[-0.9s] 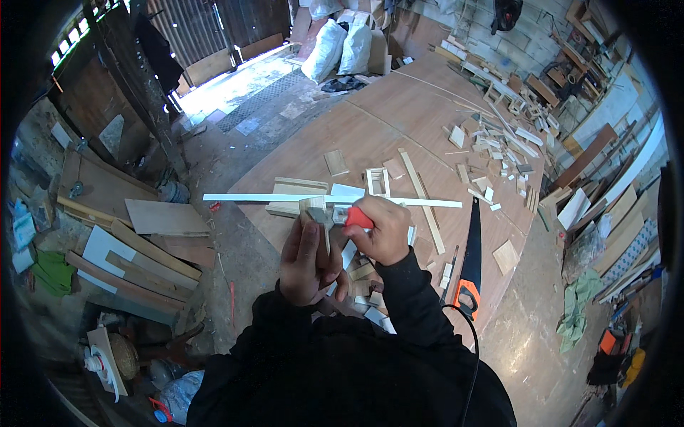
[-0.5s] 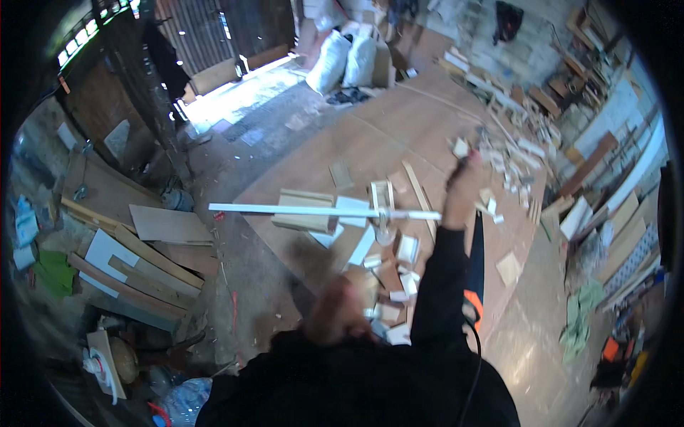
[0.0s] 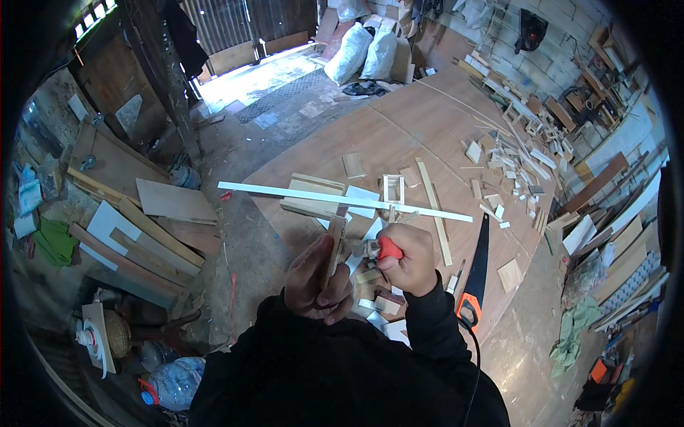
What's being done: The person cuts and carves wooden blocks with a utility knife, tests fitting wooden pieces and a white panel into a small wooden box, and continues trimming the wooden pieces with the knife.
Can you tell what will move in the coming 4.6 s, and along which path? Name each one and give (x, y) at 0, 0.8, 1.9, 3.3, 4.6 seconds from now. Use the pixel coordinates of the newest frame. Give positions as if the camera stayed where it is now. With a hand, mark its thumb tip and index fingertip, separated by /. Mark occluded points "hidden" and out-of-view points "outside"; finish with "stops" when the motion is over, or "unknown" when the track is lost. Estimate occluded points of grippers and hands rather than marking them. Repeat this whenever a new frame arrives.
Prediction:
red utility knife: (384, 249) (375, 196) (385, 231) (361, 257) (400, 201)
small wooden block with white face: (335, 250) (345, 228) (325, 244) (327, 256) (388, 334)
left hand: (318, 238)/(344, 243) (351, 273)/(367, 273) (320, 245)/(323, 237) (308, 255)/(339, 272) (363, 338)/(382, 340)
right hand: (373, 261)/(382, 244) (385, 192)/(394, 199) (356, 256)/(359, 240) (349, 270)/(368, 256) (397, 198)/(399, 207)

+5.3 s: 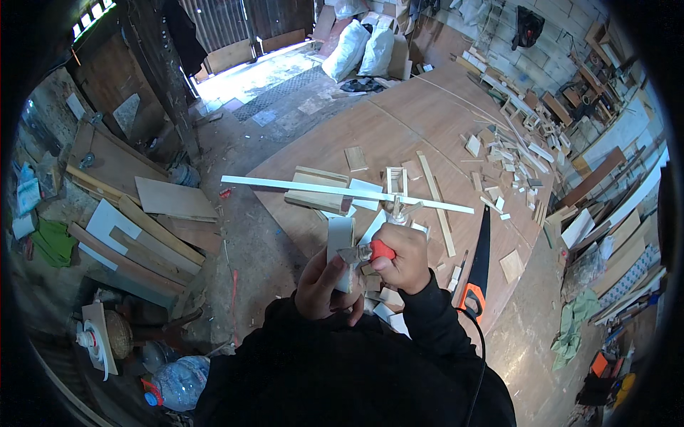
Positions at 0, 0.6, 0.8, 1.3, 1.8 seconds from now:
red utility knife: (375, 251) (403, 235) (379, 241) (385, 246) (431, 226)
small wooden block with white face: (342, 252) (331, 242) (341, 250) (348, 253) (345, 245)
left hand: (331, 258)/(361, 246) (324, 245)/(348, 241) (333, 252)/(363, 247) (340, 256)/(371, 258) (338, 250)/(367, 244)
right hand: (364, 262)/(377, 247) (408, 243)/(395, 234) (375, 253)/(377, 237) (371, 258)/(382, 239) (436, 231)/(417, 225)

